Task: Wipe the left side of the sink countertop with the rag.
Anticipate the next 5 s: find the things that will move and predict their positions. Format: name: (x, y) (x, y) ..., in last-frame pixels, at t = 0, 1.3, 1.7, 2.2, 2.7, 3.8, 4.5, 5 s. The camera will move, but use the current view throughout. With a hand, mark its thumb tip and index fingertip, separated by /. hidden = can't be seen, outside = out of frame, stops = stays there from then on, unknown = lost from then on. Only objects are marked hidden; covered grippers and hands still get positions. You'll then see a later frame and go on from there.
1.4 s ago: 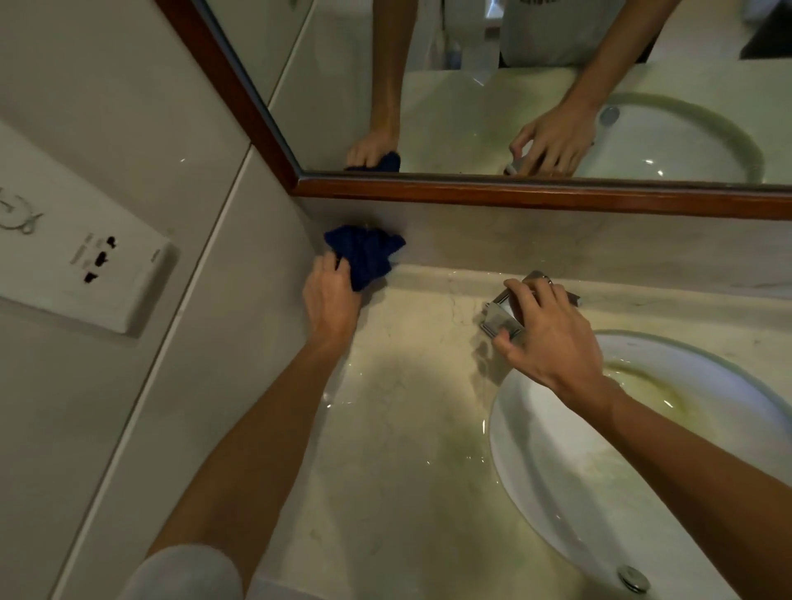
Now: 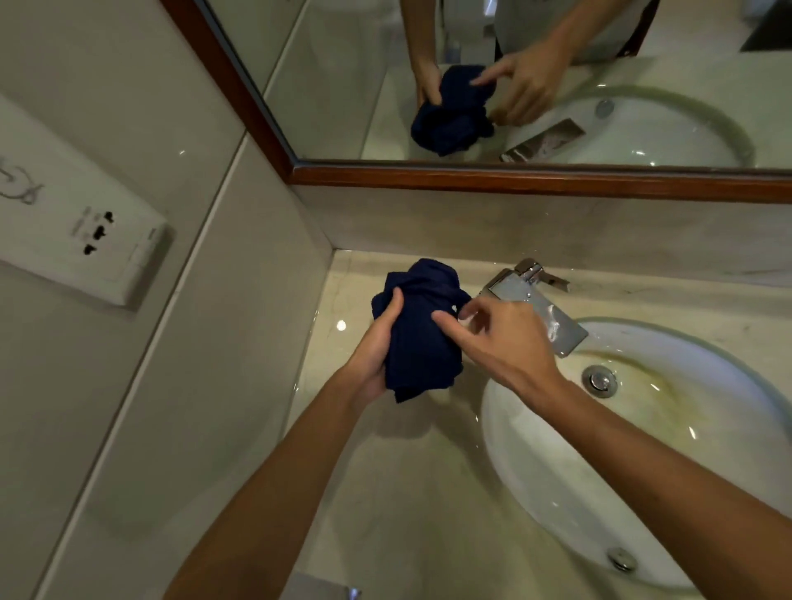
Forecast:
dark blue rag: (422, 328) (390, 270) (440, 277) (370, 278) (340, 380) (588, 486) (312, 421) (514, 409)
left hand: (401, 289)/(432, 306) (389, 297)/(382, 265) (422, 297)/(427, 268) (357, 297)/(355, 264) (327, 411)/(318, 372) (582, 509)/(566, 488) (308, 438)/(295, 426) (521, 427)/(505, 412)
right hand: (440, 312)/(460, 324) (522, 293)/(523, 301) (518, 288)/(526, 295) (505, 290)/(512, 297) (500, 295)/(503, 296) (508, 302)/(508, 300) (502, 300)/(504, 303) (503, 299)/(505, 303)

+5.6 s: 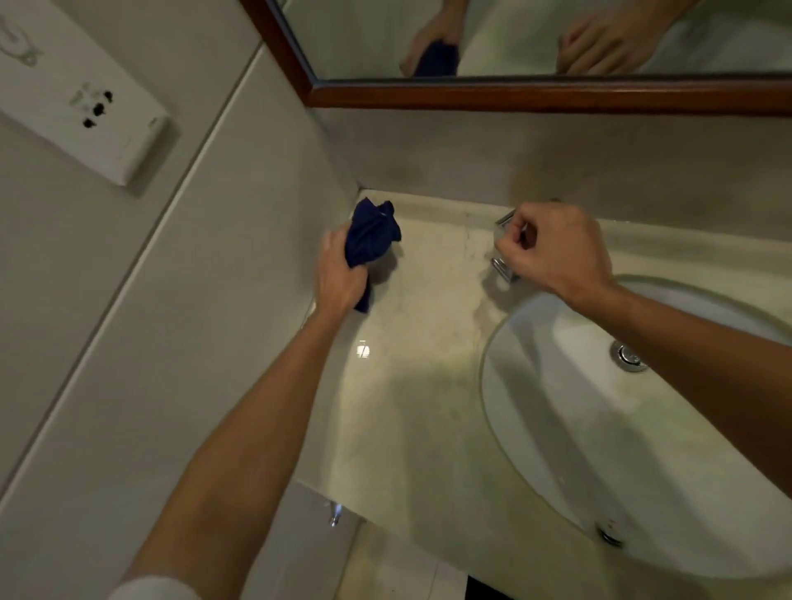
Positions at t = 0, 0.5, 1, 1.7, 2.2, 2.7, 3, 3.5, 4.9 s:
dark blue rag: (370, 239) (450, 229) (558, 345) (386, 272) (491, 378) (336, 343) (486, 401) (340, 443) (350, 351)
left hand: (355, 261)/(359, 237) (440, 246)/(445, 211) (537, 359)/(539, 323) (388, 289)/(375, 259) (484, 390)/(482, 391) (339, 368)/(330, 344) (486, 423)/(477, 384) (333, 467)/(333, 450) (388, 384)/(358, 382)

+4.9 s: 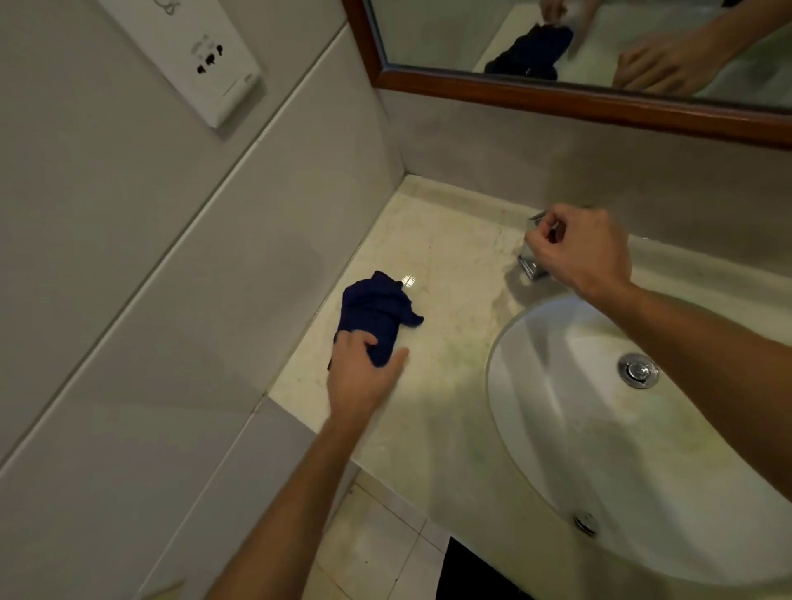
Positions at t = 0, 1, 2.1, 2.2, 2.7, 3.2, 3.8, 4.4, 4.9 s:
dark blue rag: (374, 314) (378, 270) (432, 247) (439, 249) (435, 263) (391, 255) (435, 201) (440, 201) (433, 209)
left hand: (403, 349)/(375, 343) (396, 253)/(381, 262) (433, 228)/(422, 223) (432, 233)/(421, 226) (425, 266)/(419, 238) (409, 237)/(407, 247) (408, 223)/(423, 201) (413, 213)/(420, 188) (416, 219)/(422, 196)
right hand: (538, 230)/(545, 238) (538, 229)/(542, 235) (533, 222)/(542, 232) (519, 219)/(530, 227) (490, 261)/(485, 266) (520, 210)/(519, 216) (521, 232)/(527, 233) (519, 232)/(525, 232) (519, 225)/(525, 227)

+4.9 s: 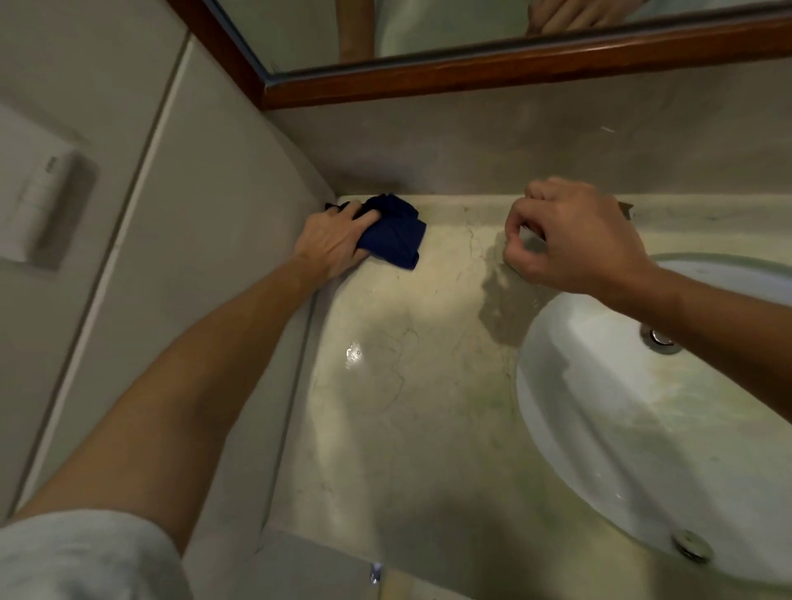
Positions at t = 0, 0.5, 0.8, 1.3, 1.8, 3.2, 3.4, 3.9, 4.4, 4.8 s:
dark blue rag: (386, 230) (346, 371) (371, 453) (709, 534) (345, 282) (430, 208) (485, 201) (485, 305) (444, 312) (367, 284)
left hand: (372, 248)/(368, 219) (332, 396)/(321, 367) (374, 491)/(349, 466) (703, 576)/(658, 519) (339, 312)/(315, 295) (448, 223)/(428, 219) (509, 218)/(488, 217) (492, 329)/(487, 327) (434, 316)/(419, 321) (382, 311)/(376, 305)

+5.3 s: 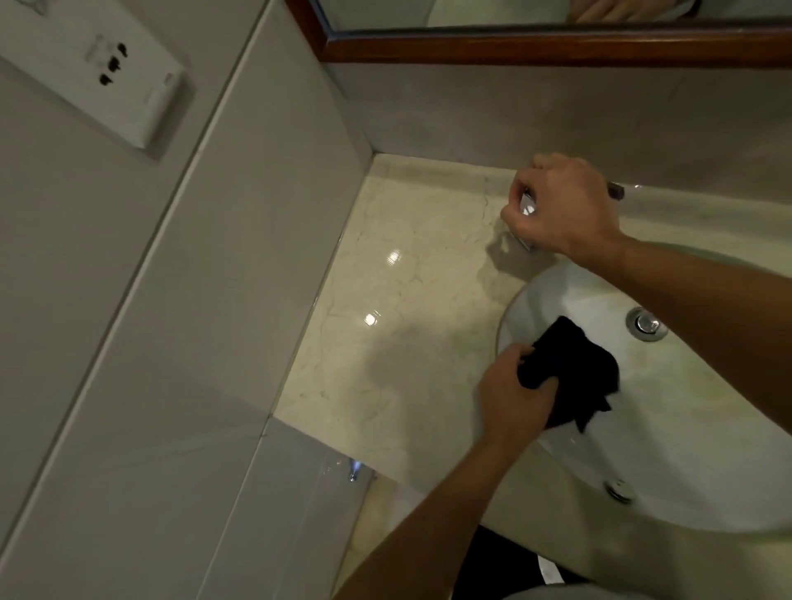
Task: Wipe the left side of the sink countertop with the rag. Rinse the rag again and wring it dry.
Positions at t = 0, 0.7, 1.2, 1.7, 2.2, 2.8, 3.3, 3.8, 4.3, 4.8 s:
dark blue rag: (572, 374) (410, 400) (684, 468) (407, 390) (386, 373) (571, 305) (592, 290) (580, 295) (612, 330) (593, 312)
chrome faucet lever: (615, 190) (615, 190) (615, 190) (615, 190) (615, 190) (596, 183) (612, 177) stops
left hand: (547, 376)/(541, 367) (424, 423)/(413, 418) (660, 492)/(636, 483) (395, 381)/(360, 373) (391, 386)/(371, 381) (597, 321)/(578, 303) (598, 313)/(587, 292) (624, 306)/(592, 286) (625, 347)/(617, 319) (636, 294)/(592, 283)
right hand: (507, 197)/(517, 195) (513, 203)/(522, 210) (513, 211)/(515, 211) (512, 200)/(518, 205) (512, 200)/(521, 206) (601, 186)/(598, 176) (651, 177)/(652, 178) (602, 283)/(592, 279) (595, 298)/(591, 316) (573, 332)/(603, 265)

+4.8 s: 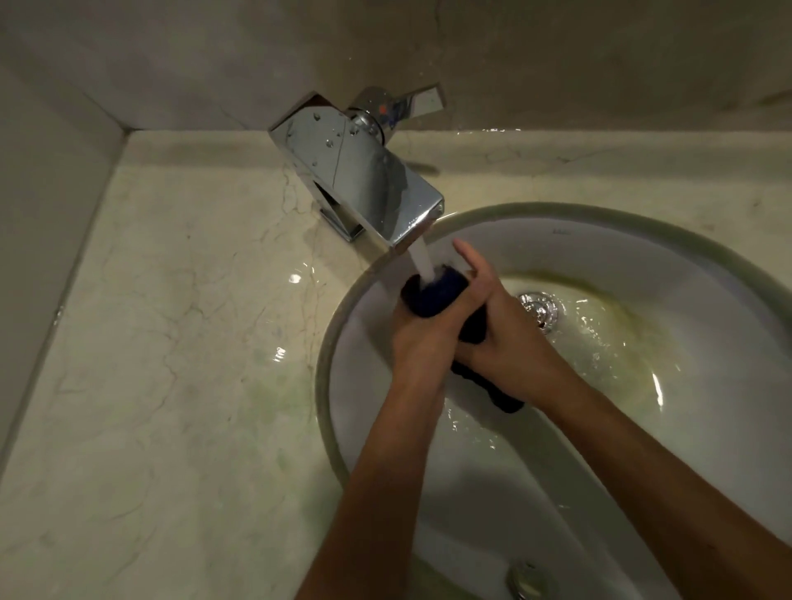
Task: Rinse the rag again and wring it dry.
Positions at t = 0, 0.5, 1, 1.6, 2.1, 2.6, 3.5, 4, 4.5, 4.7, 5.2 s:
dark blue rag: (452, 315) (419, 314) (416, 310) (439, 324) (519, 401) (573, 445) (564, 411) (593, 487) (519, 421) (524, 412) (539, 424)
chrome faucet lever: (421, 103) (421, 103) (421, 103) (422, 105) (409, 120) stops
left hand: (494, 281)/(448, 274) (452, 300)/(427, 283) (434, 289)/(416, 265) (458, 303)/(439, 279) (519, 331)/(518, 271) (544, 290)/(539, 287) (524, 305)/(542, 295) (555, 303)/(583, 288) (521, 353)/(519, 353) (516, 341)/(520, 335) (553, 310)/(559, 316)
right hand: (432, 348)/(452, 246) (423, 329)/(416, 305) (466, 344)/(444, 304) (439, 119)/(432, 76) (472, 336)/(464, 363) (587, 476)/(504, 460) (571, 447)/(480, 432) (621, 528)/(510, 511) (482, 429)/(511, 426) (486, 429)/(506, 441) (510, 492)/(513, 469)

